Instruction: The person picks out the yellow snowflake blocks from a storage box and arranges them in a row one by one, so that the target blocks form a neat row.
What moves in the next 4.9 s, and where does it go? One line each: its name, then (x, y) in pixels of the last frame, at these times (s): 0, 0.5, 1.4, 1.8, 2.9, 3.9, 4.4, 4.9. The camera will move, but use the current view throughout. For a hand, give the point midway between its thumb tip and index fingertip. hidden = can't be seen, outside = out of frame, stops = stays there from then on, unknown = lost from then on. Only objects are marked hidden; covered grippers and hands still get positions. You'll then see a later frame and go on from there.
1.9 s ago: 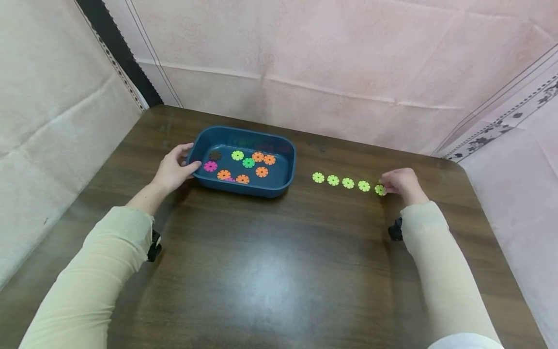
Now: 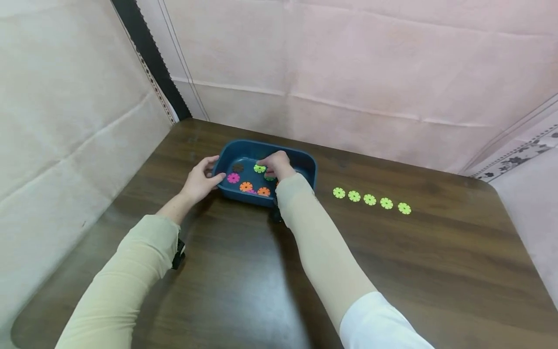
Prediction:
yellow snowflake block: (259, 169) (256, 174) (255, 167) (255, 160) (306, 149) (388, 178) (415, 197) hidden
right hand: (260, 161) (254, 174) (255, 163) (255, 155) (309, 145) (389, 175) (417, 195) unknown

